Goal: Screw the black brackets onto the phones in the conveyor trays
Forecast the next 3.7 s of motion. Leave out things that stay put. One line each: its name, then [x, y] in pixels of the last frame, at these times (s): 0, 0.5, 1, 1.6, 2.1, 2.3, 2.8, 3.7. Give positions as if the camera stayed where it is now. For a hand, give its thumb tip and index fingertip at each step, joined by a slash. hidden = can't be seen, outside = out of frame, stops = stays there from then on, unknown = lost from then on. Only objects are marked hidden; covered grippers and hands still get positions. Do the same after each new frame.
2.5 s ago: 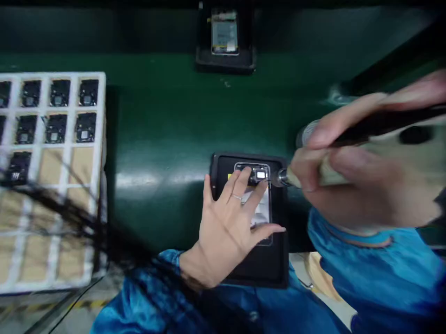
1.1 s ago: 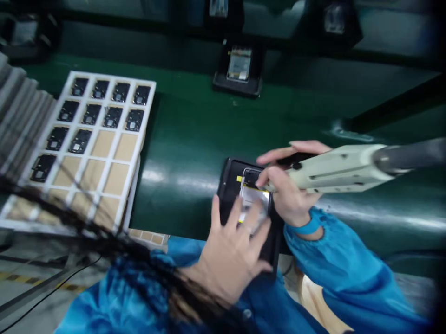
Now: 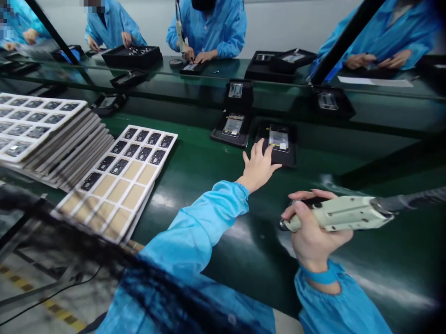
pale green electric screwdriver: [341, 214] [337, 212] [339, 210] [335, 210] [324, 210] [324, 210] [329, 210] [332, 214]
black tray with phone: [277, 144] [265, 141] stops
black tray with phone and white tag: [233, 128] [230, 129] [225, 130] [224, 127] [221, 127] [222, 127] [221, 123] [215, 167]
left hand: [276, 167]/[274, 154] [239, 152]/[235, 144] [224, 142]/[215, 131] [231, 145]/[226, 140] [219, 142]/[215, 129] [215, 141]/[211, 134] [215, 131]/[210, 126] [197, 188]/[190, 178]

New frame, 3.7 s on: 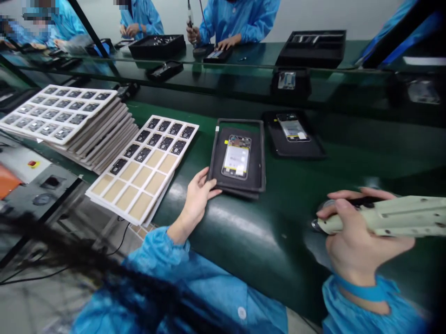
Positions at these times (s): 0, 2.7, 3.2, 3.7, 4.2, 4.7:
pale green electric screwdriver: [390, 217] hidden hidden [345, 196] stops
black tray with phone and white tag: [238, 157] [253, 204] stops
black phone bracket: [143, 154] [147, 157] [146, 152] [222, 189] [250, 204] [278, 207]
left hand: [218, 177]/[210, 168] [154, 156]/[150, 156] [144, 155]/[144, 145] [217, 191]/[217, 179] [260, 209]/[254, 198] [245, 209]/[249, 204]

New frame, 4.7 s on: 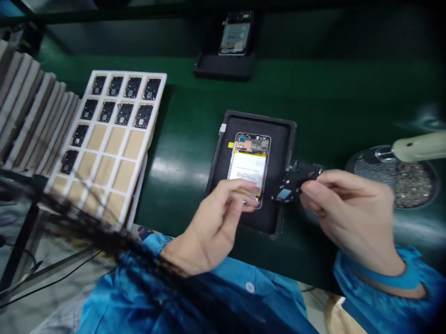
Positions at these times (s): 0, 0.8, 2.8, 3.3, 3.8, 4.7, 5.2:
black tray with phone and white tag: [251, 173] [258, 187] [274, 204] stops
black phone bracket: [296, 182] [314, 170] [308, 177] [294, 171] [277, 176] [280, 174] [280, 173]
left hand: [249, 197]/[254, 186] [229, 209]/[233, 173] unknown
right hand: [301, 186]/[300, 189] [327, 171]/[326, 173] [298, 182]/[299, 172] [299, 186]/[299, 171] [288, 185]/[281, 166] [291, 180]/[285, 162] [295, 180]/[289, 159]

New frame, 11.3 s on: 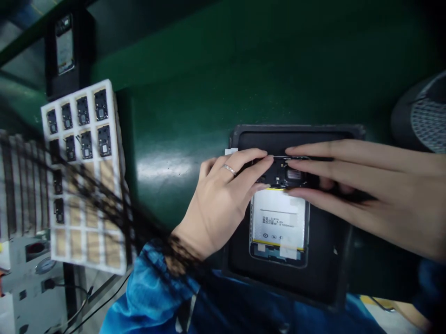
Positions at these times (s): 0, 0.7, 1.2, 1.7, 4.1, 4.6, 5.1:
pale green electric screwdriver: hidden outside outside hidden hidden outside [409, 182]
left hand: [260, 180]/[270, 159] [260, 178]/[268, 161] [315, 244]/[297, 190] [305, 234]/[303, 180] [331, 243]/[297, 182] [326, 240]/[297, 182] [327, 239]/[297, 181]
right hand: [309, 199]/[293, 163] [309, 195]/[295, 169] [357, 192]/[314, 163] unknown

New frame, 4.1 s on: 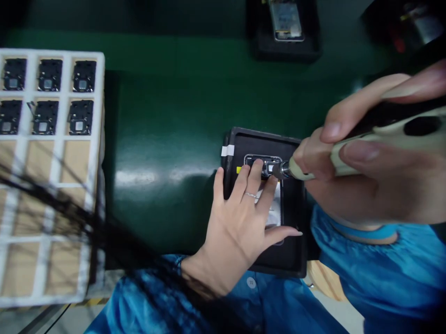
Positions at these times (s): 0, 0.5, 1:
pale green electric screwdriver: [383, 144] [369, 145] [359, 157]
right hand: [353, 139]/[393, 88] [332, 145]/[361, 99] [318, 155]/[345, 129]

